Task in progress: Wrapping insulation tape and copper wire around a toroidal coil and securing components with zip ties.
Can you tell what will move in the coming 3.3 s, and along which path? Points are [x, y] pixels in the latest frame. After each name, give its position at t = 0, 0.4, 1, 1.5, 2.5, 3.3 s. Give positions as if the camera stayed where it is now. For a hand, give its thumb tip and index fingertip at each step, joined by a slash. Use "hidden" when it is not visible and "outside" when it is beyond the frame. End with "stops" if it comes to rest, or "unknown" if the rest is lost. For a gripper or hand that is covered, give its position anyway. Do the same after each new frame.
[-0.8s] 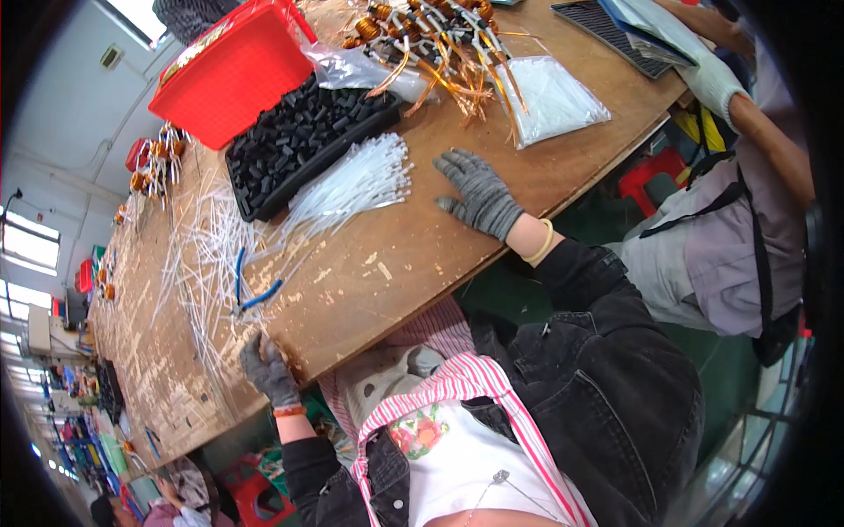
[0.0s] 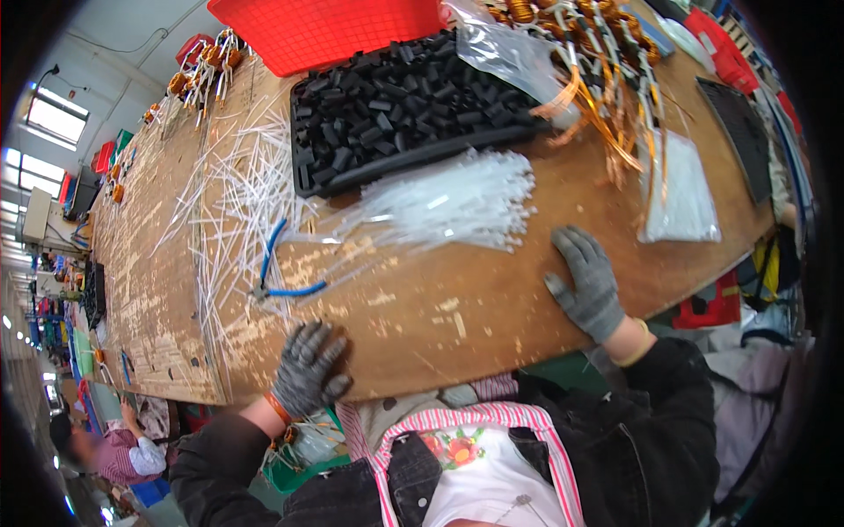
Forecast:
gray work glove: [588, 285] [585, 283] [583, 286] [583, 286] [519, 411] [261, 393]
left hand: [348, 376]/[343, 340] [350, 383]/[351, 349] [344, 370]/[351, 340] [345, 370]/[353, 339] [409, 382]/[411, 371] [198, 362]/[218, 368]
right hand: [553, 275]/[562, 235] [553, 286]/[560, 245] [550, 285]/[557, 242] [551, 283]/[560, 240] [475, 374]/[411, 404] unknown

